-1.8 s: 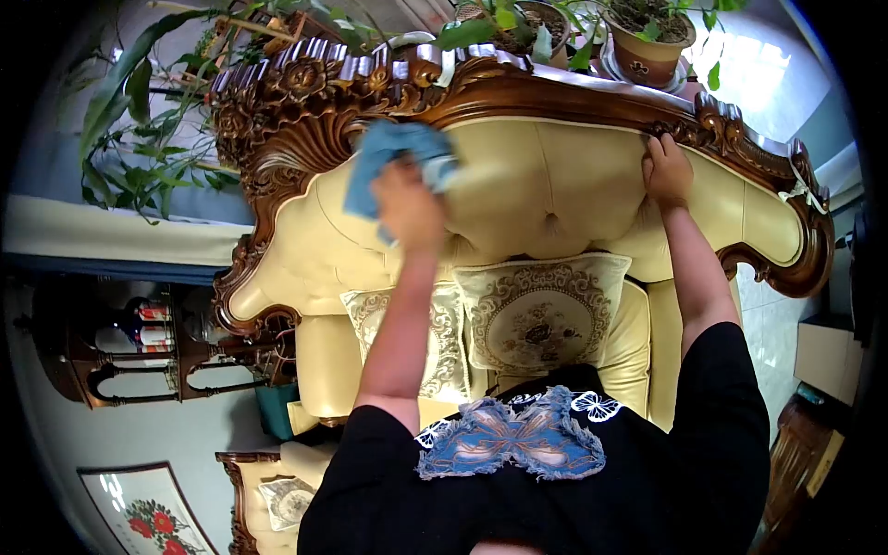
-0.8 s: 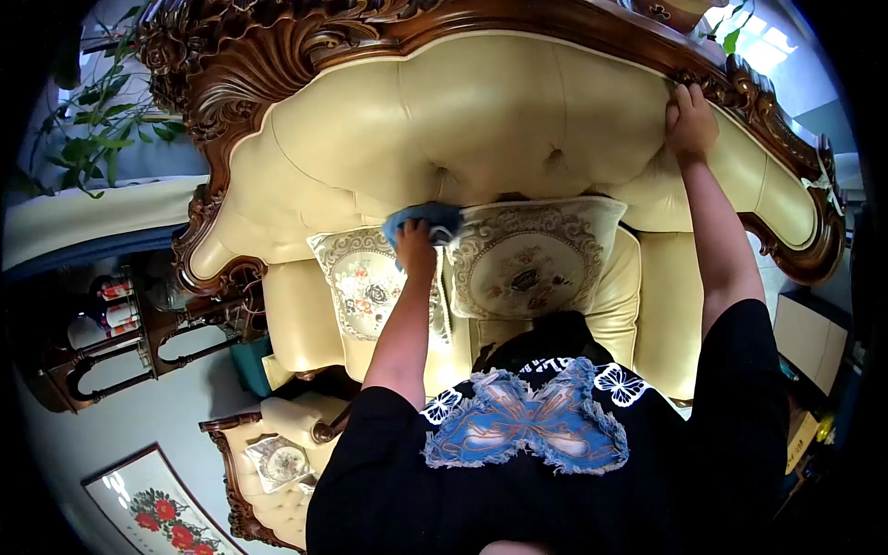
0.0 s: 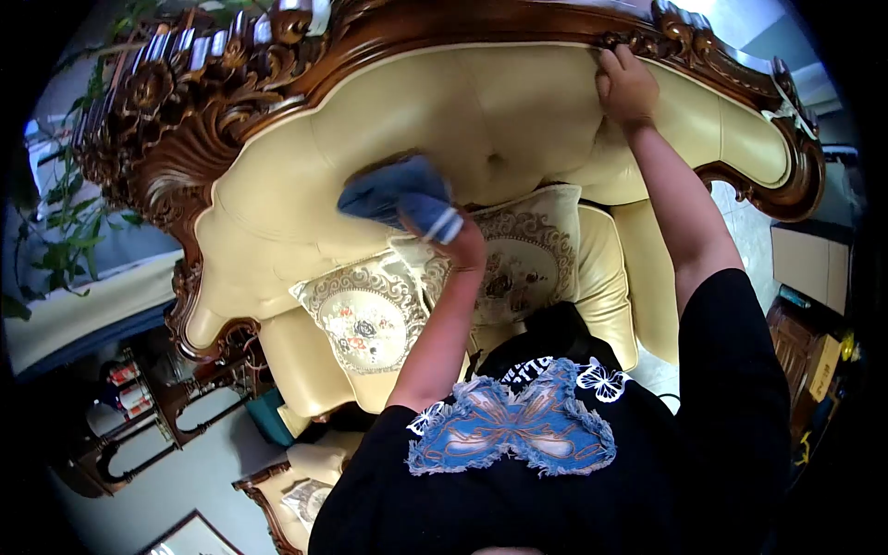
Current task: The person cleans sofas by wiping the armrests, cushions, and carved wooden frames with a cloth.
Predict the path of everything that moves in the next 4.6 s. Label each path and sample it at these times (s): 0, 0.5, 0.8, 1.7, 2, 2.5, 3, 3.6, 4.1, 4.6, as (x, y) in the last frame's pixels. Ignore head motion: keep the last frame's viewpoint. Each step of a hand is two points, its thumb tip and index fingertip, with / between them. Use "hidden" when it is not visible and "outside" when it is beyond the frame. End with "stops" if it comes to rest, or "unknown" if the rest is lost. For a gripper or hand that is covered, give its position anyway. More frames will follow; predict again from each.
folded blue cleaning cloth: (400, 194) (474, 218) (330, 277) (525, 236) (655, 122) (598, 62) (734, 141) (611, 164) (617, 187) (607, 106)
left hand: (447, 199)/(411, 198) (474, 237)/(479, 221) (340, 290)/(330, 281) (528, 282)/(529, 256) (437, 216)/(435, 194) (350, 115)/(345, 111) (367, 131)/(356, 122) (383, 129)/(373, 102) (390, 134)/(380, 104) (394, 139)/(374, 123)
right hand: (602, 70)/(602, 58) (599, 70)/(602, 60) (602, 70)/(602, 57) (553, 266)/(532, 242) (658, 160)/(664, 135) (591, 86)/(569, 51) (698, 137)/(727, 129) (584, 170)/(625, 155) (611, 174)/(630, 176) (579, 127)/(609, 87)

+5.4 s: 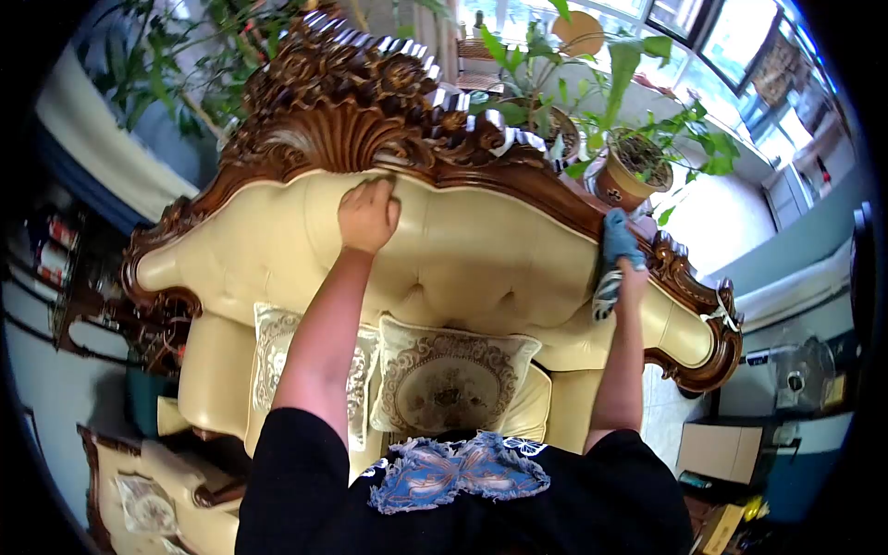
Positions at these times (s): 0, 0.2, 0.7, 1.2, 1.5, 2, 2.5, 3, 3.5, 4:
folded blue cleaning cloth: (616, 258) (650, 231) (574, 182) (607, 208) (639, 245) (697, 263) (769, 296) (731, 377) (651, 380) (643, 362)
right hand: (619, 261)/(621, 251) (653, 240)/(657, 230) (563, 185)/(574, 162) (590, 204)/(604, 191) (651, 242)/(655, 233) (684, 256)/(698, 249) (781, 310)/(796, 305) (727, 381)/(735, 378) (656, 373)/(665, 387) (650, 360)/(663, 353)

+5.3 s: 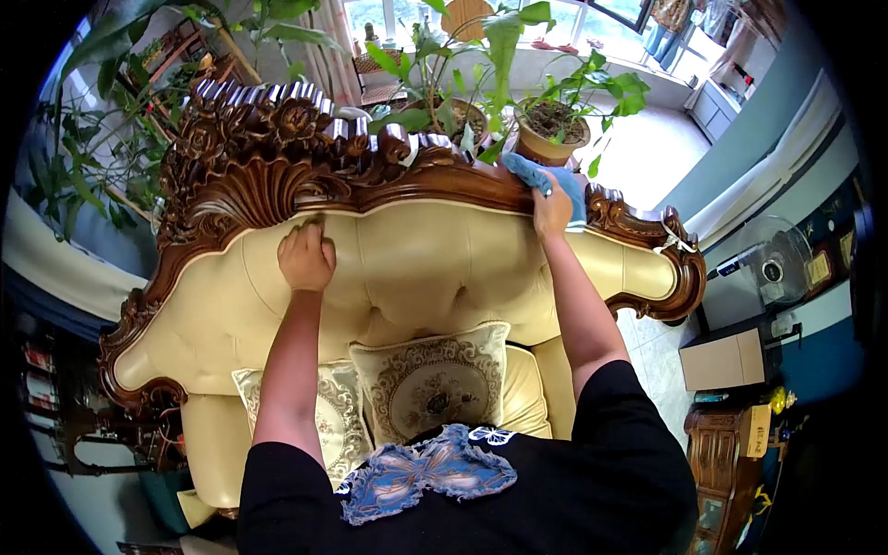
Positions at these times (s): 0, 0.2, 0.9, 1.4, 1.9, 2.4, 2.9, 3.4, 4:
folded blue cleaning cloth: (549, 185) (476, 150) (344, 111) (281, 123) (446, 199) (399, 205) (541, 215) (490, 188) (463, 191)
right hand: (529, 191)/(533, 172) (476, 165)/(484, 146) (317, 113)/(321, 78) (263, 189)/(235, 175) (420, 224)/(408, 203) (381, 240)/(355, 219) (521, 217)/(522, 197) (468, 210)/(465, 190) (434, 214)/(432, 186)

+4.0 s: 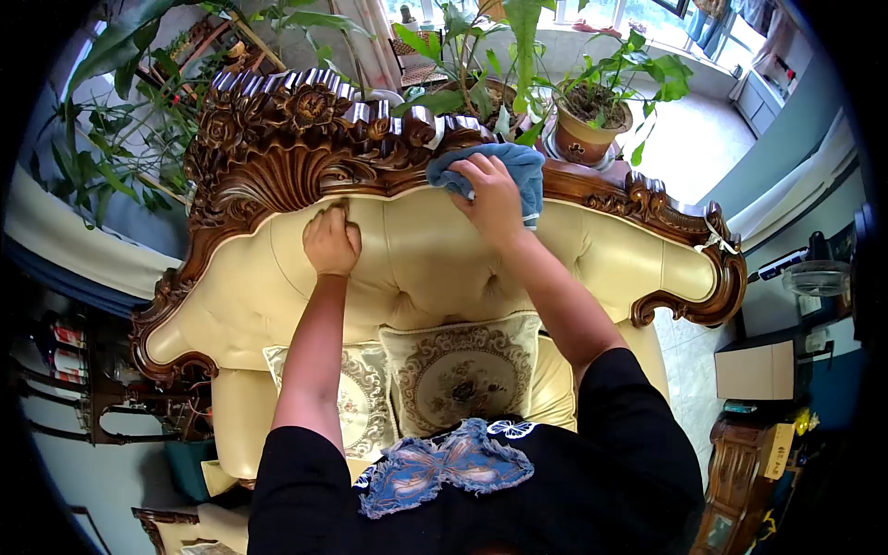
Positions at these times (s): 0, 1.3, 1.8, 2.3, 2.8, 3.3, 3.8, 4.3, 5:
folded blue cleaning cloth: (493, 176) (433, 197) (401, 200) (406, 201) (407, 291) (443, 474) (433, 502) outside (274, 551)
left hand: (347, 223)/(343, 214) (345, 225)/(341, 212) (344, 253)/(337, 242) (317, 493)/(316, 488) outside (292, 538)/(293, 534) (324, 547)/(324, 541) outside/(344, 547) outside/(273, 540)
right hand: (463, 199)/(460, 171) (394, 211)/(395, 183) (361, 227)/(363, 187) (366, 221)/(374, 188) (378, 276)/(390, 254) (446, 469)/(446, 450) (447, 501)/(443, 483) outside/(372, 548) outside/(276, 530)

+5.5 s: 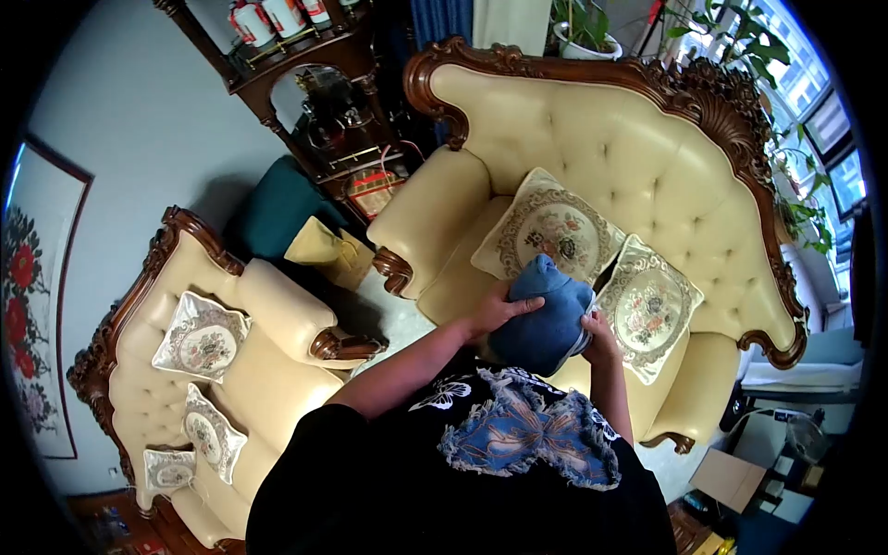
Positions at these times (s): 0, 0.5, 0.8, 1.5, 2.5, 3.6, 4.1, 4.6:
folded blue cleaning cloth: (541, 316) (534, 277) (480, 220) (453, 192) (584, 148) (636, 60) (564, 64) (536, 77)
left hand: (542, 301)/(544, 292) (539, 265)/(540, 254) (478, 204)/(485, 197) (449, 166)/(458, 164) (437, 135)/(438, 114) (441, 64)/(421, 60) stops
right hand: (582, 319)/(565, 301) (549, 300)/(544, 271) (490, 245)/(496, 220) (461, 209)/(470, 194) (587, 155)/(591, 151) (626, 57)/(625, 47) (552, 66)/(551, 53) (532, 79)/(529, 76)

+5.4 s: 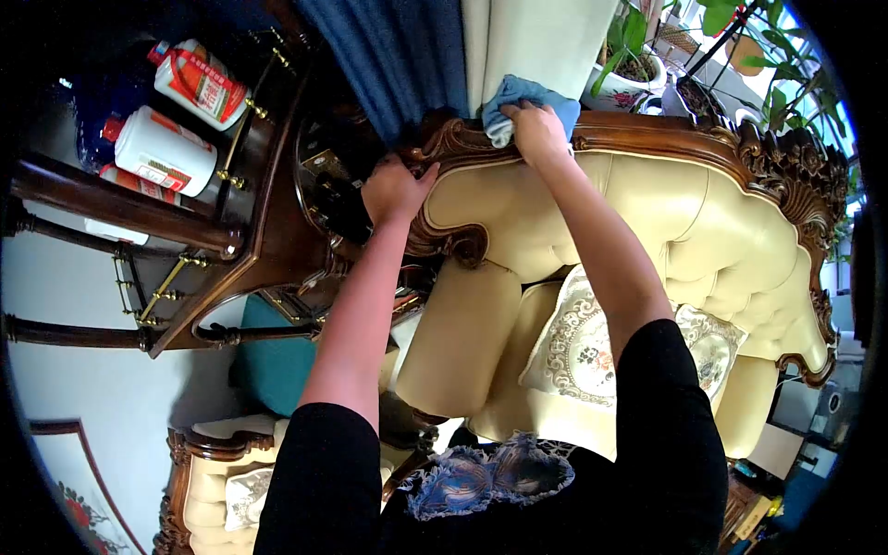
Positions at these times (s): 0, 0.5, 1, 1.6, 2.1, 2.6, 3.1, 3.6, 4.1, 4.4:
folded blue cleaning cloth: (531, 111) (507, 85) (464, 128) (441, 128) (445, 161) (487, 217) (401, 173) (441, 245) (490, 305) (517, 341)
left hand: (439, 167)/(398, 171) (435, 172)/(398, 174) (435, 170)/(399, 165) (431, 170)/(405, 173) (416, 286)/(386, 255) (402, 443)/(403, 437) (401, 448)/(403, 443) (397, 453)/(400, 448) (406, 464)/(408, 459) (422, 428)/(424, 420)
right hand: (521, 123)/(505, 112) (519, 125)/(506, 86) (453, 134)/(451, 105) (426, 159)/(409, 133) (445, 191)/(423, 151) (501, 210)/(500, 184) (399, 214)/(373, 205) (451, 279)/(432, 277) (484, 304)/(477, 292) (516, 334)/(517, 331)

